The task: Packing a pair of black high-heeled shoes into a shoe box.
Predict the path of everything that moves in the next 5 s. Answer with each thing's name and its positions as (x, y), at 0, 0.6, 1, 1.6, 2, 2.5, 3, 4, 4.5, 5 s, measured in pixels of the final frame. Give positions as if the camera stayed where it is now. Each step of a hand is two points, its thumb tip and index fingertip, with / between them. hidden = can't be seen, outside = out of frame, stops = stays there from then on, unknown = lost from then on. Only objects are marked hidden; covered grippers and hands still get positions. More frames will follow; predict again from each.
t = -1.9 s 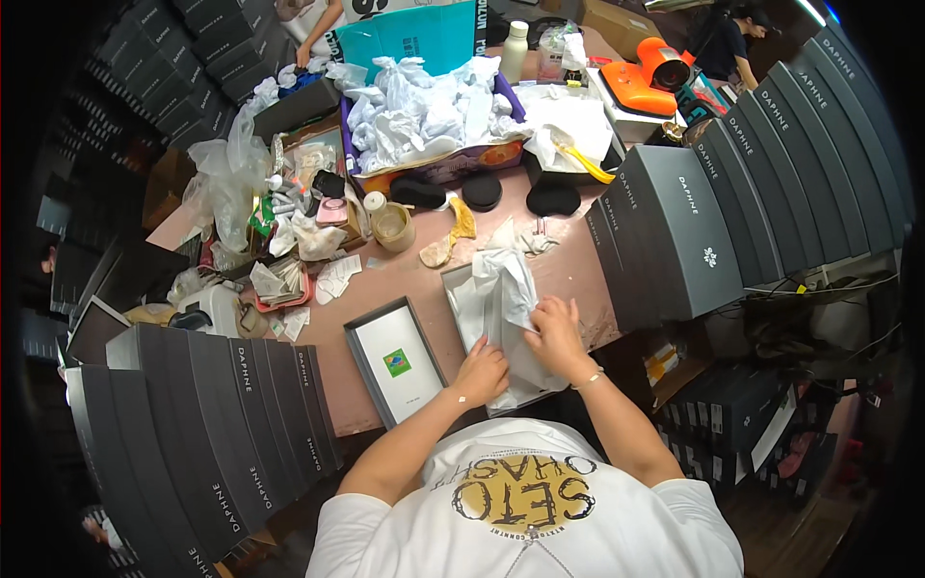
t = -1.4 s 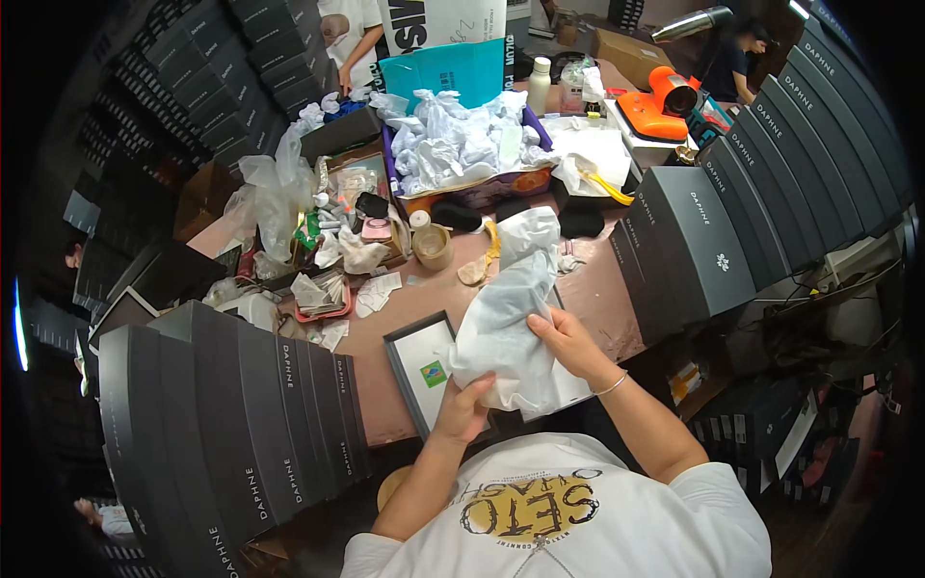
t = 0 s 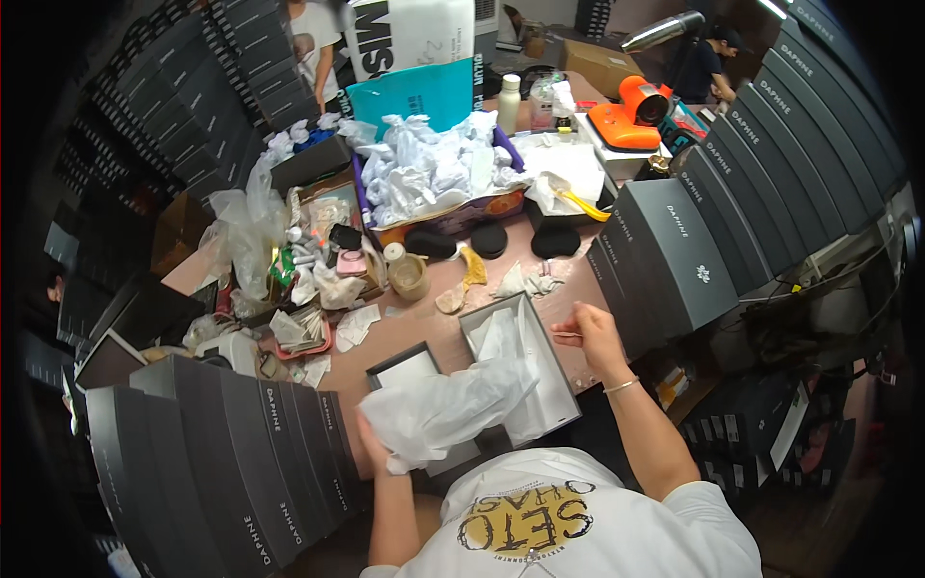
white shoe dust bag: (445, 407) (436, 393) (413, 375) stops
black high-heeled shoe with gold heel: hidden (501, 367) (513, 311) (495, 416) (477, 411) (479, 425) (483, 439) (500, 434) (489, 434) (482, 423)
white paper stuffing wad: hidden hidden (511, 311) (495, 415) (535, 333) (513, 324) (513, 324) (513, 324) (513, 324) (503, 320)
left hand: (364, 404)/(399, 384) (348, 393)/(366, 378) (433, 405)/(415, 393) (511, 440)/(503, 413) (467, 413)/(497, 412) (439, 416)/(472, 400) (440, 379)/(450, 382) (472, 370)/(480, 368) (457, 379)/(469, 373) (482, 431)/(487, 419)
right hand: (555, 323)/(542, 328) (514, 375)/(509, 358) (556, 320)/(560, 312) (503, 423)/(499, 402) (532, 352)/(540, 325) (447, 403)/(453, 404) (442, 432)/(462, 429) (476, 415)/(484, 392) (484, 470)/(478, 426) (508, 336)/(503, 315)

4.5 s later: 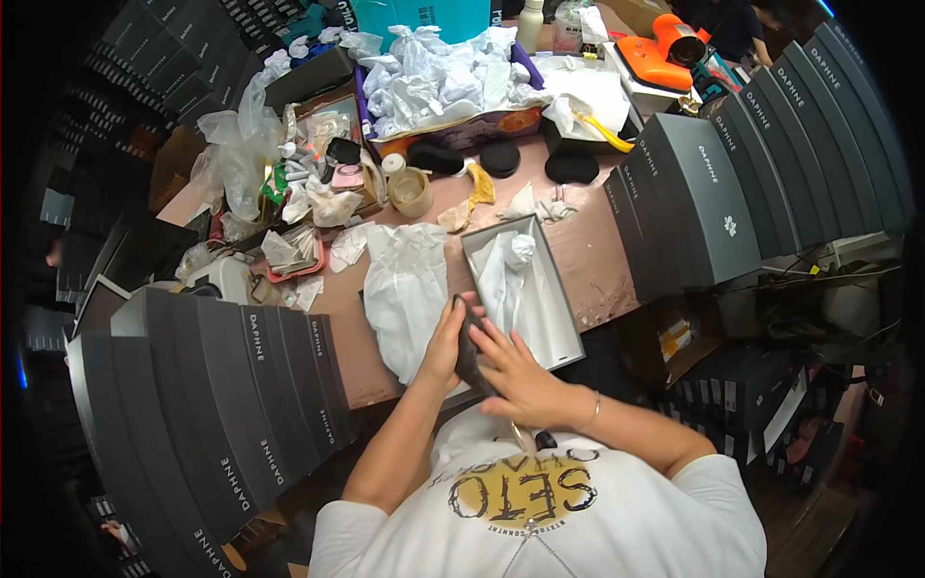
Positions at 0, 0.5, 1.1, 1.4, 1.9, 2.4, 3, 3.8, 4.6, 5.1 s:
black high-heeled shoe with gold heel: (487, 368) (481, 354) (491, 342) (482, 331) (431, 316) (447, 309) (443, 282) (457, 299) (465, 324) (475, 333)
white paper stuffing wad: (520, 249) (514, 243) (485, 332) (471, 299) hidden hidden hidden hidden hidden hidden
small white wiping cloth: (535, 207) (535, 207) (535, 207) (535, 207) (535, 207) (535, 207) (535, 207) (541, 217) (539, 392) (504, 416)
left hand: (458, 304)/(471, 298) (480, 363)/(487, 351) (504, 383)/(486, 340) (491, 358)/(497, 337) (411, 318)/(466, 300) (393, 319)/(462, 310) (455, 313)/(455, 301) (451, 316)/(480, 319) (467, 342)/(482, 345) (474, 351)/(484, 354)
right hand: (478, 409)/(476, 359) (517, 261)/(515, 238) (489, 348)/(490, 325) (472, 307)/(468, 252) (470, 387)/(461, 363) (474, 378)/(466, 363) (568, 221)/(569, 218) (556, 181)/(547, 168) (528, 369)/(528, 364) (490, 404)/(496, 400)

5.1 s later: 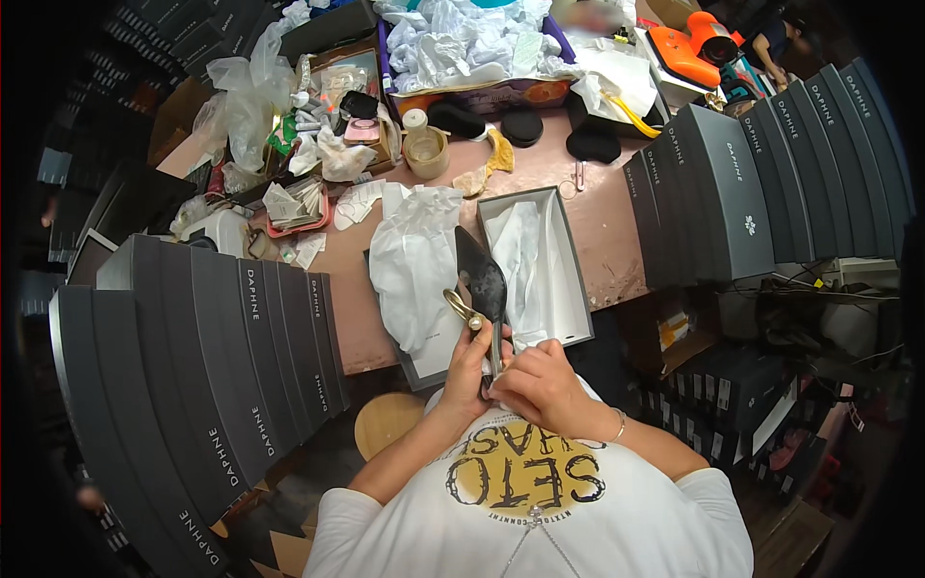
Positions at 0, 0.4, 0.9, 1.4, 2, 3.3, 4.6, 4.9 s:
black high-heeled shoe with gold heel: (484, 303) (470, 291) (475, 285) (458, 286) (460, 283) (416, 268) (398, 278) (422, 294)
small white wiping cloth: (513, 393) (518, 359) (538, 311) (530, 318) (490, 312) (477, 170) (429, 145) (454, 184)
left hand: (482, 323)/(492, 326) (461, 311)/(493, 317) (465, 313)/(507, 308) (439, 303)/(472, 315) (438, 293)/(476, 308) (405, 297)/(439, 297) (389, 299)/(426, 298) (415, 318)/(451, 323)
right hand: (499, 380)/(506, 375) (516, 332)/(520, 334) (569, 259)/(554, 265) (571, 270)/(567, 264) (503, 337)/(491, 320) (458, 147)/(456, 139) (421, 134)/(418, 112) (451, 183)/(448, 175)

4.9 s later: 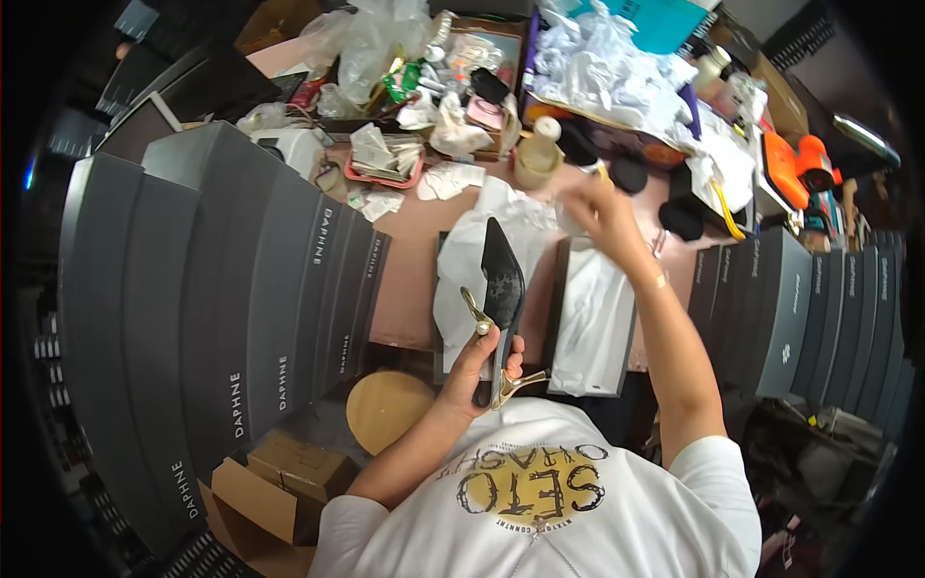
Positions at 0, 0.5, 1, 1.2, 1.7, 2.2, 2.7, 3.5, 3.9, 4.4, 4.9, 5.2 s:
black high-heeled shoe with gold heel: (500, 305) (554, 352) (539, 335) (539, 338) (560, 312) (637, 326) (620, 333) (624, 331) stops
small white wiping cloth: (571, 214) (538, 431) (536, 417) (545, 417) (625, 421) (603, 425) (589, 418) (579, 439) (580, 441) (582, 438) (573, 431) (580, 437)
left hand: (486, 326)/(516, 342) (542, 371)/(544, 371) (524, 355)/(536, 368) (528, 355)/(534, 358) (539, 312)/(557, 341) (632, 321)/(622, 341) (618, 332)/(608, 344) (624, 327)/(609, 342) (625, 327)/(611, 342) (629, 328)/(614, 343) (628, 327)/(616, 342) (630, 330)/(620, 349)
right hand: (569, 211)/(568, 202) (537, 419)/(542, 412) (535, 413)/(535, 414) (535, 403)/(540, 403) (647, 398)/(641, 396) (617, 427)/(615, 411) (600, 420)/(597, 400) (600, 418)/(599, 393) (600, 418)/(601, 392) (601, 419)/(601, 390) (594, 413)/(592, 386) (603, 417)/(602, 386)

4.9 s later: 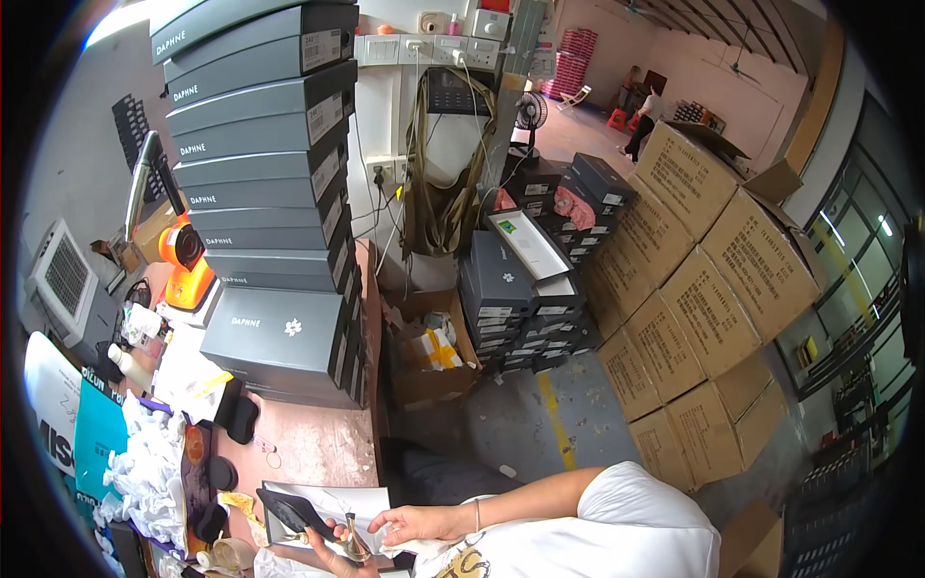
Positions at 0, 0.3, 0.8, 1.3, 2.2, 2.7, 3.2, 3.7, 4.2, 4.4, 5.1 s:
black high-heeled shoe with gold heel: (308, 522) (314, 517) (313, 516) (323, 528) (303, 513) (312, 511) (323, 516) (312, 541) (296, 563) (300, 562) (307, 555)
small white wiping cloth: (412, 548) (413, 543) (406, 546) (403, 557) (388, 546) (404, 540) (353, 539) (379, 572) outside (355, 577) outside
left hand: (305, 526)/(327, 524) (310, 520)/(332, 518) (310, 525)/(332, 520) (330, 541)/(349, 532) (295, 528)/(318, 519) (306, 531)/(333, 512) (324, 540)/(340, 519) (315, 559)/(323, 540) outside/(317, 558) outside/(319, 555) (314, 577)/(326, 555)
right hand: (384, 542)/(369, 538) (383, 537)/(364, 533) (381, 535)/(359, 531) (378, 550)/(366, 549) (381, 548)/(375, 544) (395, 537)/(388, 531) (358, 539)/(351, 535) (386, 571)/(379, 568) outside/(344, 576) outside outside

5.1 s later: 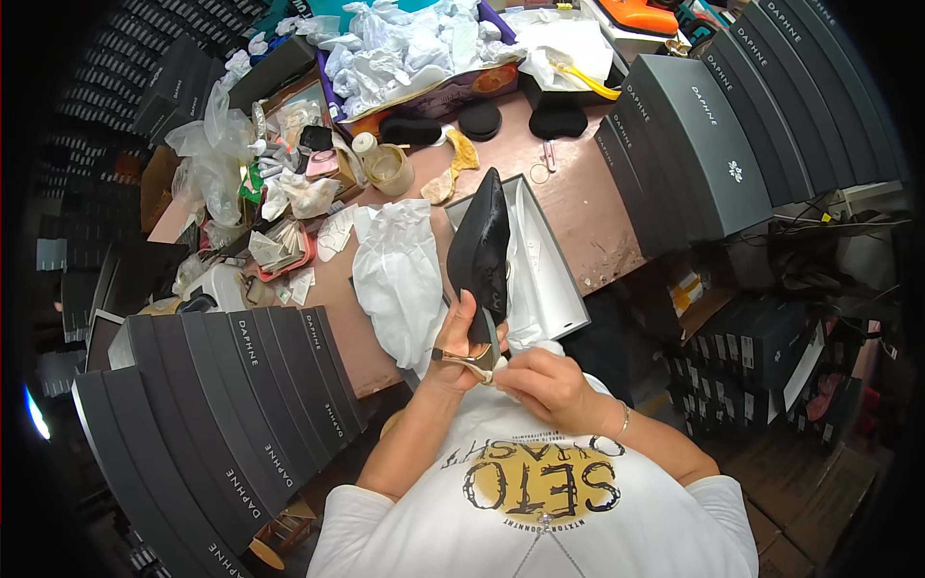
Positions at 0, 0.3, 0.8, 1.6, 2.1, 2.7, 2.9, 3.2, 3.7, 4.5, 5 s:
black high-heeled shoe with gold heel: (481, 272) (482, 272) (482, 282) (474, 273) (472, 275) (476, 270) (471, 273) (472, 271) (468, 269) (419, 281) (417, 291)
small white wiping cloth: (504, 368) (504, 362) (493, 340) (486, 345) (489, 343) (484, 329) (482, 329) (492, 367) (498, 329) (472, 355) (486, 350)
left hand: (454, 290)/(494, 294) (456, 293)/(494, 291) (456, 297)/(494, 298) (448, 288)/(489, 291) (448, 290)/(488, 295) (447, 289)/(486, 290) (446, 290)/(484, 290) (448, 291)/(488, 290) (444, 282)/(476, 278) (421, 286)/(411, 272) (421, 295)/(407, 284)
right hand: (508, 383)/(503, 371) (504, 375)/(500, 363) (502, 363)/(496, 356) (493, 362)/(491, 343) (496, 363)/(494, 346) (488, 341)/(484, 328) (488, 343)/(485, 330) (491, 361)/(488, 349) (490, 332)/(487, 319) (482, 373)/(466, 362) (493, 365)/(485, 350)

